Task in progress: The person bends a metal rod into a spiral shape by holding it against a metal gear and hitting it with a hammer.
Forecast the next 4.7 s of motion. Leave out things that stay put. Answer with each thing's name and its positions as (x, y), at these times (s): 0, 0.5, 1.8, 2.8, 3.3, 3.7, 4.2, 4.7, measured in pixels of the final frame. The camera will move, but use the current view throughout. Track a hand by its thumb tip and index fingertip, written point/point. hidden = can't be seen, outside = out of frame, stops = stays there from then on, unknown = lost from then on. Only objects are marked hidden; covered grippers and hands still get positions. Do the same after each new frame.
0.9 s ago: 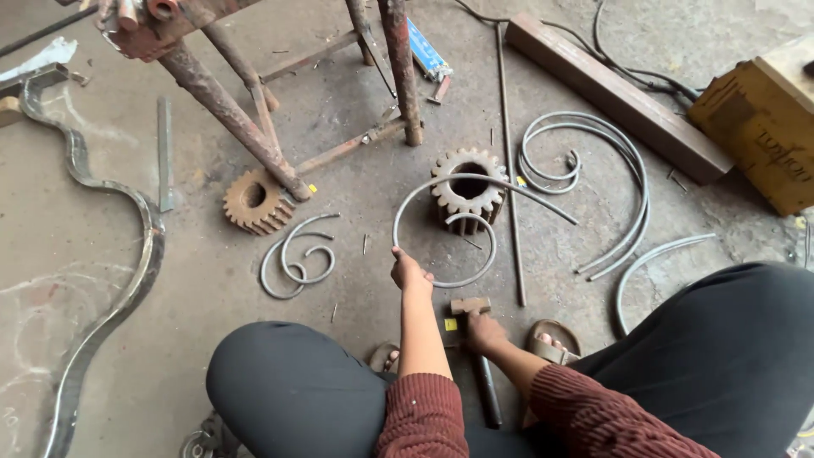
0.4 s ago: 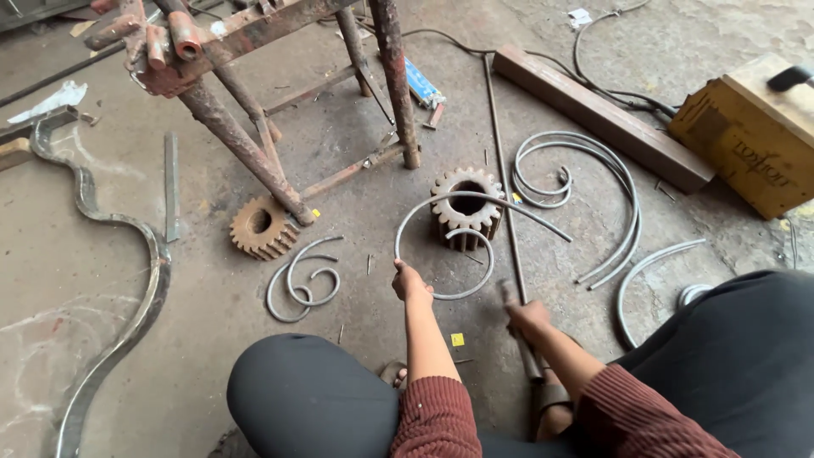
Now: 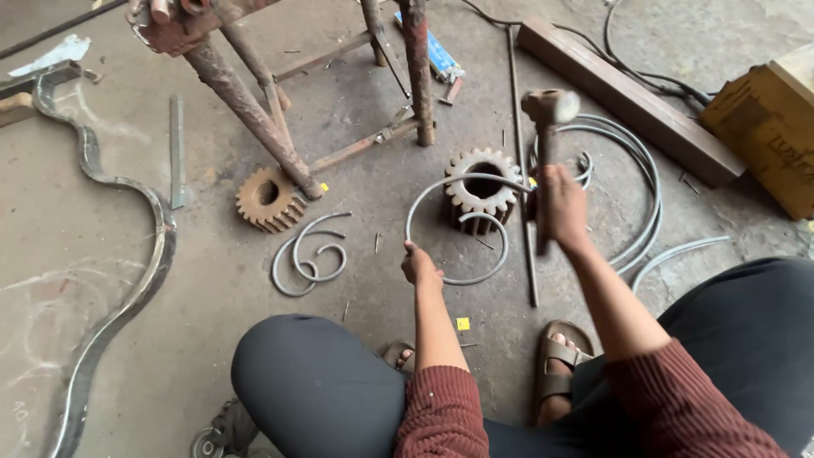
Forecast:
large spiral metal rod: (464, 226) (469, 231) (485, 180) (477, 184) (484, 216) (475, 237) (465, 235) (466, 236)
metal-handled hammer: (547, 155) (481, 162) (481, 310) (497, 346) (497, 346) (497, 346) (503, 363) (557, 261)
left hand: (405, 240)/(419, 249) (410, 242)/(422, 251) (455, 202)/(453, 197) (445, 213)/(451, 203) (412, 234)/(437, 241) (416, 237)/(430, 247) (409, 229)/(416, 245) (409, 233)/(417, 244)
right hand: (544, 173)/(536, 180) (492, 178)/(495, 196) (486, 327)/(498, 321) (500, 209)/(510, 189) (533, 167)/(532, 177) (538, 213)/(532, 220) (485, 359)/(497, 347) (553, 240)/(544, 260)

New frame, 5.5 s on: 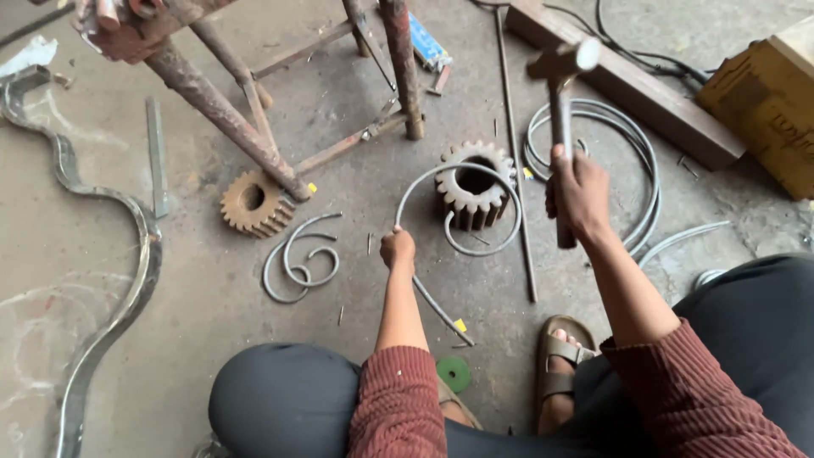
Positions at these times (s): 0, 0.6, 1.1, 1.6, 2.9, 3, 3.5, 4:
large spiral metal rod: (455, 226) (434, 203) (435, 195) (435, 187) (485, 174) (490, 174) (497, 169) (493, 176)
metal-handled hammer: (561, 130) (522, 132) (517, 137) (538, 175) (499, 352) (504, 348) (510, 345) (501, 351)
left hand: (396, 223)/(400, 235) (380, 220)/(389, 234) (384, 211)/(397, 221) (384, 210)/(396, 216) (496, 193)/(492, 182) (500, 194)/(490, 181) (506, 197)/(494, 185) (491, 195)/(488, 190)
right hand: (557, 151)/(554, 176) (525, 165)/(531, 180) (533, 169)/(534, 193) (541, 196)/(538, 221) (467, 322)/(466, 332) (467, 318)/(466, 331) (469, 313)/(467, 329) (462, 320)/(460, 336)

